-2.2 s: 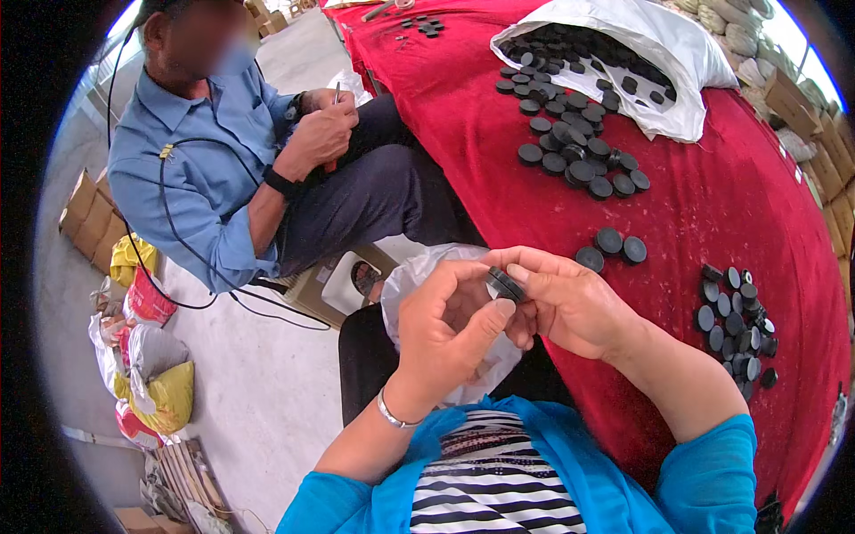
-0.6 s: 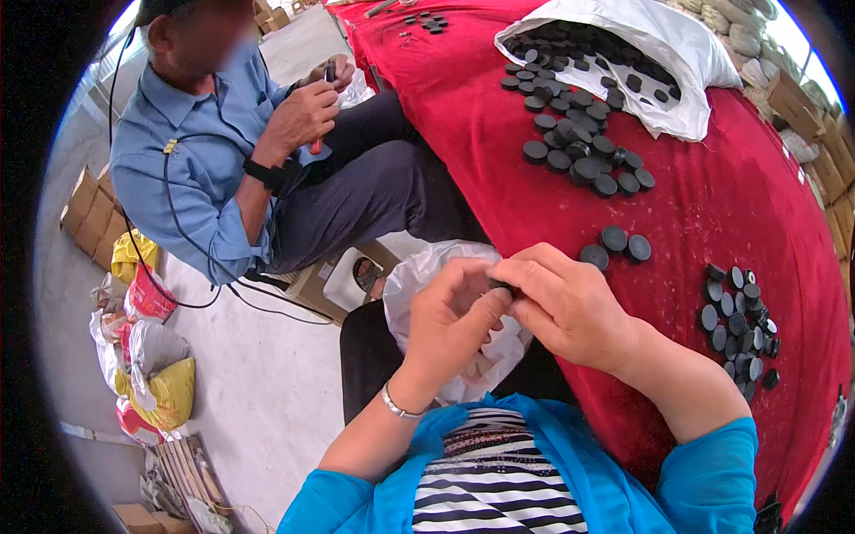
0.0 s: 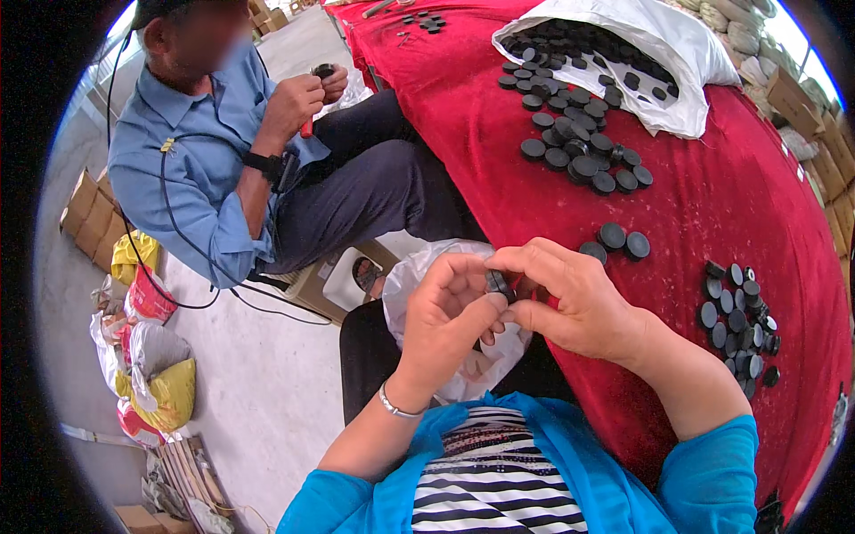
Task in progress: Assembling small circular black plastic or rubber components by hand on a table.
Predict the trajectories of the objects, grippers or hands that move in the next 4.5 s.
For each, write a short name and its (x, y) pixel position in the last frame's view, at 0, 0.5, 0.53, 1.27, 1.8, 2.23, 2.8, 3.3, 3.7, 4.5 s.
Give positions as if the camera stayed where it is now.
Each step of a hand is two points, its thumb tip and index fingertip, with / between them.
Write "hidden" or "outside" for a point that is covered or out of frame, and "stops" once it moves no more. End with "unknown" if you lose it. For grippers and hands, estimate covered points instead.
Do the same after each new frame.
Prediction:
black round cap: (498, 283) (495, 280) (493, 281) (491, 283) (483, 277) (485, 279) (474, 294) hidden hidden hidden
black round cap: (611, 236) (611, 236) (611, 236) (611, 236) (611, 236) (611, 236) (611, 236) (611, 236) (612, 234) (581, 232)
black round cap: (636, 246) (636, 246) (636, 246) (636, 246) (636, 246) (636, 246) (636, 246) (636, 246) (630, 243) (608, 266)
left hand: (494, 301)/(492, 266) (485, 295)/(482, 267) (485, 296)/(481, 268) (479, 294)/(479, 269) (466, 284)/(469, 264) (468, 287)/(471, 264) (465, 294)/(465, 281) (521, 288)/(517, 262) (575, 262)/(577, 231) (544, 246)/(544, 228)
right hand: (517, 311)/(492, 262) (509, 308)/(498, 260) (509, 307)/(497, 261) (512, 288)/(501, 241) (508, 294)/(506, 251) (503, 303)/(499, 258) (527, 261)/(525, 234) (618, 188)/(619, 177) (617, 259)/(606, 223) (580, 251)/(562, 221)

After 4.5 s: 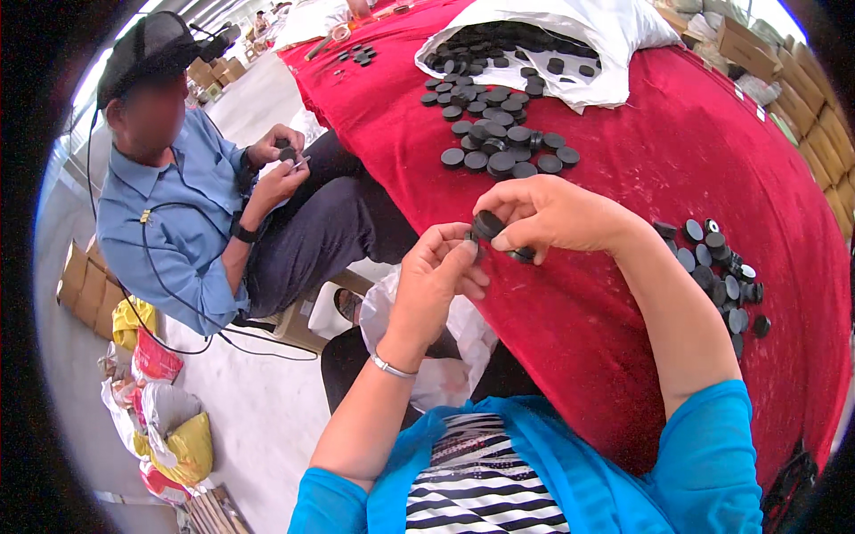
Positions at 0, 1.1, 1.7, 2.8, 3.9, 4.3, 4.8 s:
black round cap: (488, 226) (444, 268) (409, 291) hidden hidden hidden hidden
black round cap: (522, 252) (475, 289) (463, 277) (443, 279) (391, 287) (391, 302) (413, 318)
left hand: (470, 247)/(471, 230) (440, 262)/(448, 250) (422, 294)/(418, 272) (459, 295)/(446, 259) (378, 282)/(427, 290) (378, 296)/(420, 302) (394, 301)/(443, 318)
right hand: (503, 244)/(485, 219) (471, 277)/(444, 249) (471, 267)/(445, 245) (451, 257)/(435, 247) (450, 274)/(438, 267) (452, 280)/(438, 271) (445, 333)/(411, 296)

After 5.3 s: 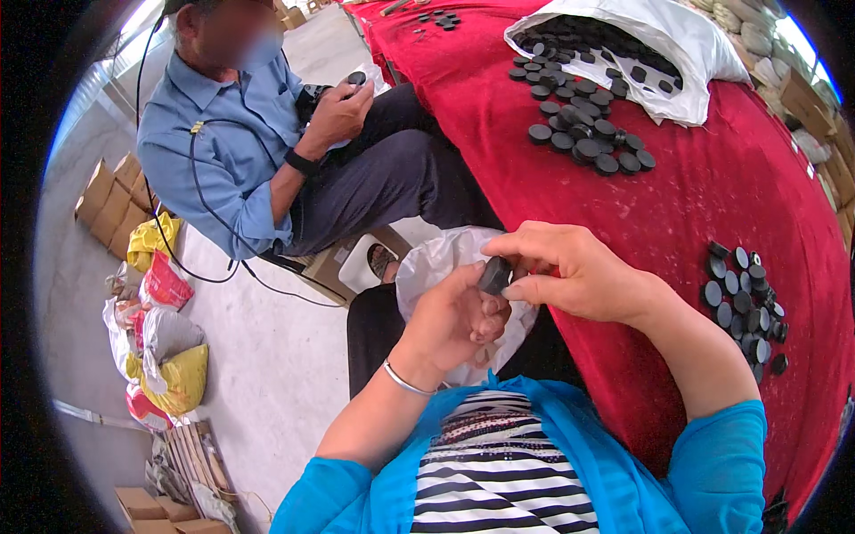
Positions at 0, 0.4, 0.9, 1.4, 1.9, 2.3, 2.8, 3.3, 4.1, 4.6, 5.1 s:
black round cap: (494, 275) (495, 273) (492, 273) (500, 267) (504, 272) (501, 267) (502, 261) (475, 263) (481, 267) hidden hidden
left hand: (472, 259)/(497, 277) (476, 261)/(499, 282) (470, 265)/(494, 269) (490, 286)/(489, 263) (486, 286)/(488, 270) (487, 279)/(491, 273) (484, 282)/(475, 247) (448, 263)/(468, 242) (452, 262)/(483, 245) (474, 254)/(469, 233) (549, 160)/(529, 124)
right hand: (515, 292)/(490, 250) (513, 285)/(492, 250) (509, 293)/(487, 249) (512, 280)/(495, 252) (510, 287)/(505, 261) (509, 284)/(502, 264) (514, 275)/(495, 244) (507, 290)/(483, 249) (504, 288)/(486, 259) (547, 225)/(543, 207) (610, 155)/(618, 128)

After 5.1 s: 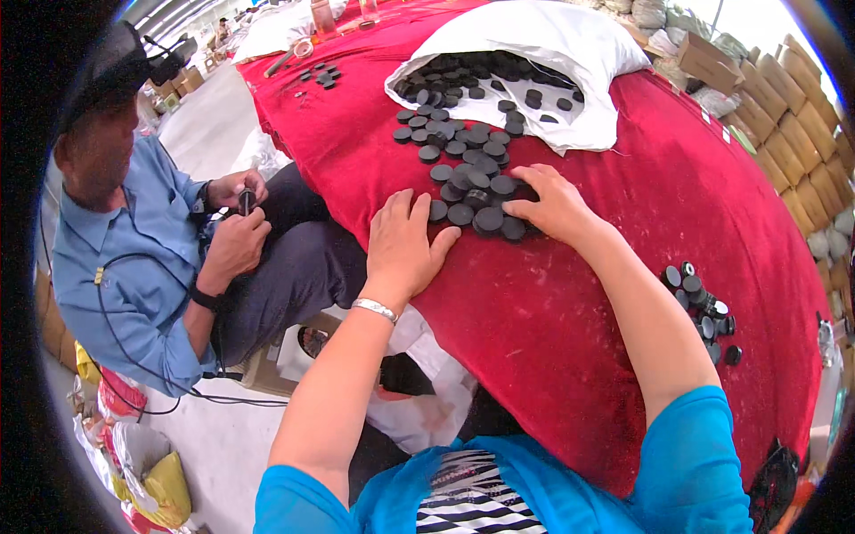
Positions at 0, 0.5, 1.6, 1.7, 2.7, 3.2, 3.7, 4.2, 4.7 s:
black round cap: hidden (495, 267) (481, 323) (480, 328) (457, 348) (451, 353) (455, 359) (465, 358) (457, 360)
left hand: (449, 230)/(422, 193) (450, 231)/(421, 193) (463, 314)/(469, 298) (460, 321)/(468, 304) (428, 333)/(466, 341) (445, 363)/(450, 339) (443, 368)/(441, 347) (454, 364)/(456, 352) (448, 372)/(442, 352)
right hand: (514, 205)/(518, 171) (522, 286)/(509, 240) (499, 330)/(480, 301) (495, 336)/(475, 307) (482, 361)/(460, 334) (483, 360)/(466, 333) (479, 372)/(469, 349) (476, 377)/(475, 359) (478, 367)/(463, 342)

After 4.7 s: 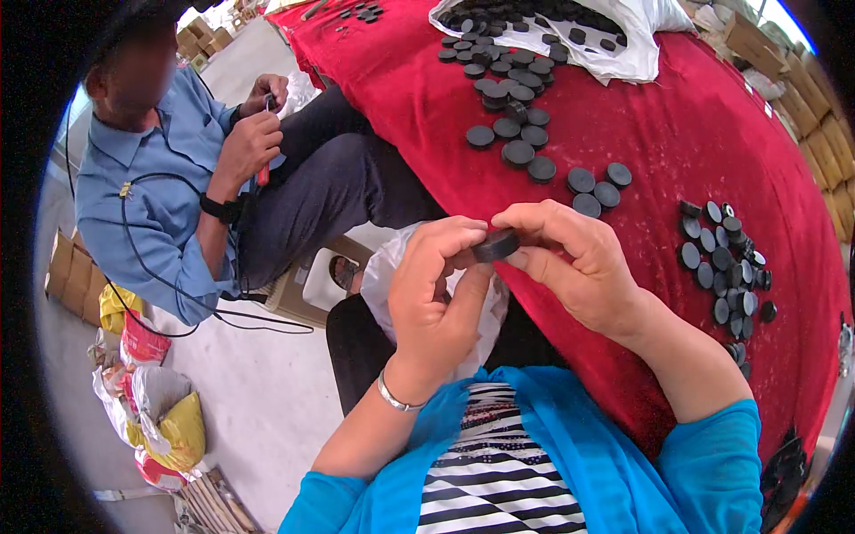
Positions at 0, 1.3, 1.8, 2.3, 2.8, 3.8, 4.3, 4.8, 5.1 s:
black round cap: (496, 246) (485, 256) (469, 251) (478, 268) hidden hidden hidden hidden hidden
black round cap: (581, 180) (581, 180) (581, 180) (581, 180) (581, 180) (510, 223) (490, 228) (498, 236) (496, 246)
left hand: (484, 261)/(480, 234) (472, 265)/(468, 236) (453, 260)/(463, 245) (479, 281)/(478, 270) (438, 279)/(433, 254) (490, 223)/(493, 221) (457, 216)/(484, 222) (479, 243)/(490, 218) (484, 259)/(480, 215)
right hand: (518, 255)/(504, 224) (517, 269)/(504, 241) (499, 300)/(488, 251) (501, 280)/(511, 265) (585, 185)/(587, 166) (527, 246)/(503, 202) (517, 265)/(493, 218) (511, 259)/(487, 209) (513, 273)/(488, 223)

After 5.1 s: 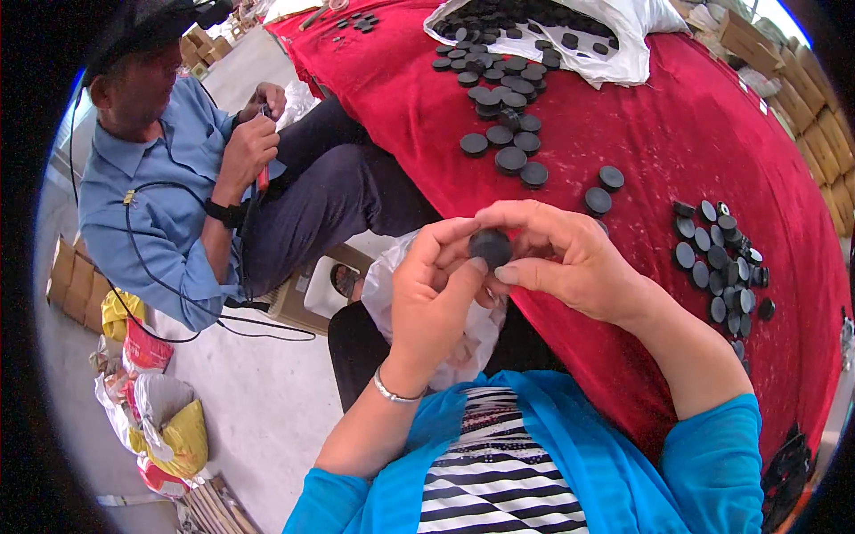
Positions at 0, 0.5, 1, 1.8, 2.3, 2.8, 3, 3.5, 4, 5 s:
black round cap: (490, 248) (489, 253) (480, 262) hidden hidden hidden hidden hidden hidden hidden
black round cap: (597, 200) (597, 200) (597, 200) (588, 198) (566, 172) (524, 218) (522, 220) (527, 218) (504, 249) (485, 280)
black round cap: (601, 227) (601, 227) (601, 227) (600, 236) (524, 199) (508, 218) (505, 220) (451, 238) hidden hidden
left hand: (480, 263)/(476, 220) (479, 270)/(472, 234) (471, 266)/(471, 249) (594, 265)/(594, 231) (529, 216)/(527, 184) (509, 238)/(500, 193) (500, 237)/(494, 194) (413, 226)/(451, 238) (500, 286)/(481, 246) (472, 294)/(471, 279)
right hand: (508, 275)/(483, 227) (507, 271)/(495, 233) (498, 272)/(495, 253) (583, 205)/(591, 194) (580, 187)/(556, 153) (541, 241)/(513, 196) (537, 242)/(511, 199) (544, 226)/(519, 196) (516, 261)/(498, 228) (501, 293)/(491, 267)

